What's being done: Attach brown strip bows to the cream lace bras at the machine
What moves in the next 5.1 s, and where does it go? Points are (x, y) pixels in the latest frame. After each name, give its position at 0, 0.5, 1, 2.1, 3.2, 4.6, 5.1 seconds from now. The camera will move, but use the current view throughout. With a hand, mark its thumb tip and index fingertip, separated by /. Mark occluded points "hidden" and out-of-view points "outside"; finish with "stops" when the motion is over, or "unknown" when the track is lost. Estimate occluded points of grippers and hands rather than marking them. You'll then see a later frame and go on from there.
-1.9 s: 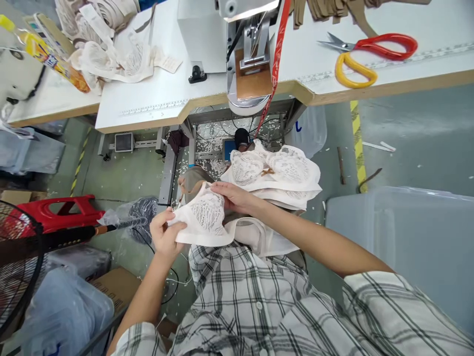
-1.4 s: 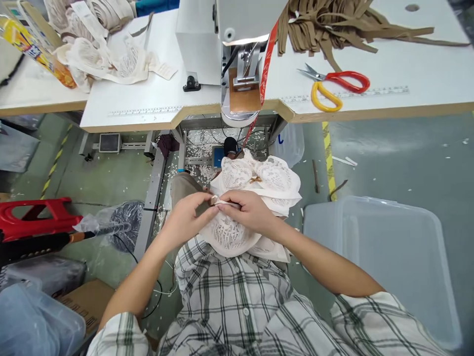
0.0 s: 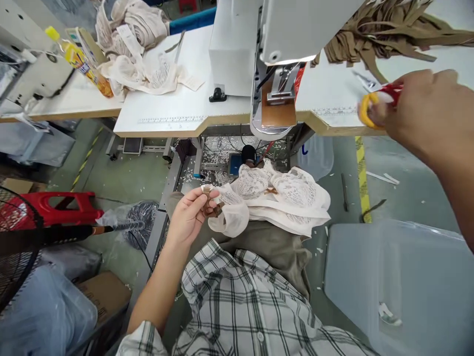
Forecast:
cream lace bra: (230, 213) (236, 208) (239, 216) (244, 213) (244, 213) (247, 216) (245, 217)
red and yellow scissors: (378, 96) (309, 214) (262, 220) (267, 219) (267, 218) (265, 225) (274, 224)
brown fabric strip: (212, 206) (222, 208) hidden hidden hidden hidden (234, 206)
left hand: (209, 195)/(209, 190) (218, 196)/(218, 197) (232, 207)/(230, 202) (236, 206)/(234, 201) (237, 205)/(234, 201) (242, 212)/(240, 209) (237, 206)/(233, 204)
right hand: (361, 100)/(403, 120) (299, 225)/(298, 193) (260, 237)/(252, 206) (262, 235)/(255, 204) (262, 234)/(254, 203) (256, 229)/(251, 207) (265, 229)/(260, 208)

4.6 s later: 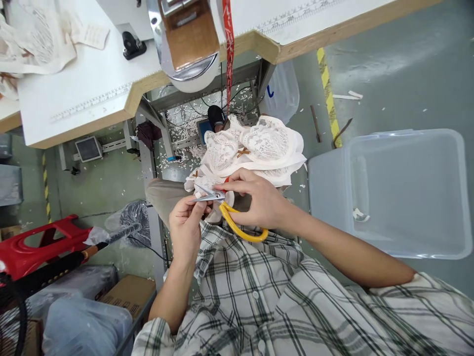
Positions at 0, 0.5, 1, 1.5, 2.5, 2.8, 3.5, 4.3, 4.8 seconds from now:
red and yellow scissors: (230, 205) (235, 202) (227, 206) (225, 203) (223, 206) (221, 206) (222, 206) (225, 203) (250, 185)
left hand: (203, 199)/(201, 195) (194, 195)/(192, 192) (197, 198)/(196, 196) (195, 199)/(195, 196) (200, 201)/(197, 200) (203, 202)/(202, 200) (196, 200)/(195, 194) (199, 199)/(197, 197) (190, 195)/(188, 194)
right hand: (225, 208)/(214, 186) (233, 207)/(223, 185) (228, 209)/(217, 187) (227, 208)/(217, 185) (221, 211)/(212, 188) (220, 213)/(211, 190) (223, 212)/(215, 189) (222, 209)/(215, 188) (244, 185)/(241, 166)

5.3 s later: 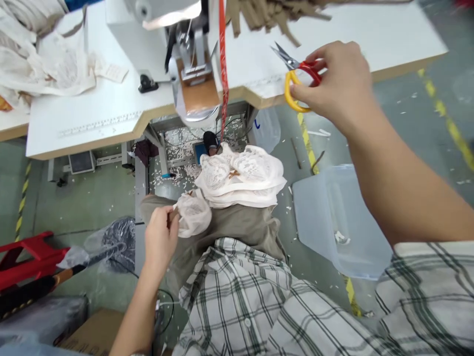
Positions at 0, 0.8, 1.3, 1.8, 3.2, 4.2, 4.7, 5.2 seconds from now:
cream lace bra: (193, 213) (198, 213) (193, 211) (199, 210) (206, 211) (200, 210) (200, 214) (199, 208)
red and yellow scissors: (300, 75) (277, 101) stops
thread snips on red cord: hidden (266, 127) (333, 163) (207, 214) (244, 172) (237, 181) (221, 202) (206, 221)
left hand: (179, 216)/(176, 210) (174, 210)/(173, 204) (177, 211)/(177, 208) (186, 212)/(189, 211) (198, 218)/(199, 218) (191, 215)/(192, 217) (183, 220)/(184, 221) (189, 220)/(192, 217)
right hand: (304, 74)/(306, 78) (267, 103)/(264, 115) (320, 145)/(326, 156) (208, 218)/(210, 218) (228, 182)/(223, 188) (227, 191)/(234, 197) unknown

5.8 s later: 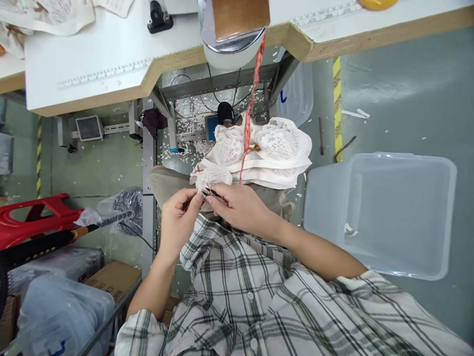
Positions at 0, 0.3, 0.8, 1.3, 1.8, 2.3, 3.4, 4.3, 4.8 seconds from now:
cream lace bra: (212, 180) (212, 185) (215, 183) (216, 181) (211, 183) (209, 190) (213, 178) stops
thread snips on red cord: (216, 196) (234, 174) (265, 150) (262, 149) (224, 196) (224, 191) (214, 199) stops
right hand: (208, 198)/(219, 207) (222, 179)/(225, 186) (252, 139)/(255, 154) (249, 156)/(251, 144) (213, 198)/(213, 197) (213, 197)/(210, 188) (205, 193)/(209, 205) stops

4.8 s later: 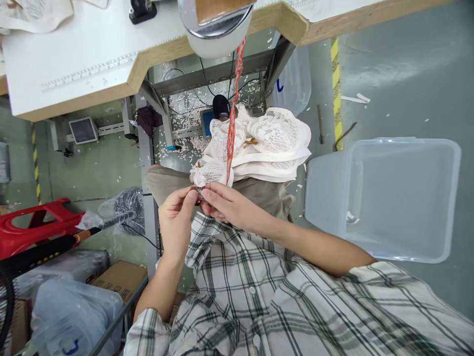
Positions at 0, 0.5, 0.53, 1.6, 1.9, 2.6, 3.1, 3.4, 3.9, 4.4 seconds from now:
cream lace bra: (208, 174) (208, 174) (208, 174) (180, 196) (184, 215) (203, 202) (210, 205) (215, 190) (202, 194) (197, 196)
red and yellow scissors: outside outside outside outside outside outside outside outside outside (217, 230)
brown fabric strip: hidden hidden hidden (163, 209) (128, 199) (146, 211) (186, 197) (187, 194) (181, 192) (163, 204)
left hand: (194, 191)/(196, 188) (200, 196)/(203, 187) (200, 197)/(203, 187) (131, 204)/(138, 202) (74, 194)/(82, 191) (73, 189)/(57, 200) (189, 206)/(189, 189) (188, 193)/(187, 204) (181, 191)/(186, 190) (174, 202)/(175, 204)
right hand: (200, 190)/(205, 202) (203, 189)/(208, 199) (203, 189)/(208, 199) (189, 208)/(180, 178) (163, 209)/(163, 209) (198, 210)/(205, 210) (191, 208)/(195, 204) (243, 118)/(240, 104) outside (235, 232)/(215, 226)

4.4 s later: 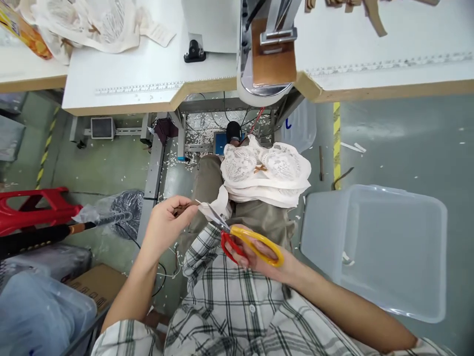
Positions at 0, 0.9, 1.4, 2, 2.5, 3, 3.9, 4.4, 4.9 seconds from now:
cream lace bra: (217, 206) (216, 210) (219, 208) (221, 210) (223, 223) (222, 224) hidden hidden hidden
red and yellow scissors: (238, 238) (220, 234) (298, 162) (420, 49) stops
brown fabric strip: (185, 207) (170, 219) (176, 192) hidden hidden hidden hidden hidden hidden
left hand: (196, 207)/(195, 209) (167, 218)/(161, 220) (196, 206)/(195, 197) (204, 209)/(203, 209) (208, 213)/(207, 221) (181, 207)/(178, 196) unknown
right hand: (253, 243)/(230, 236) (223, 241)/(213, 235) unknown

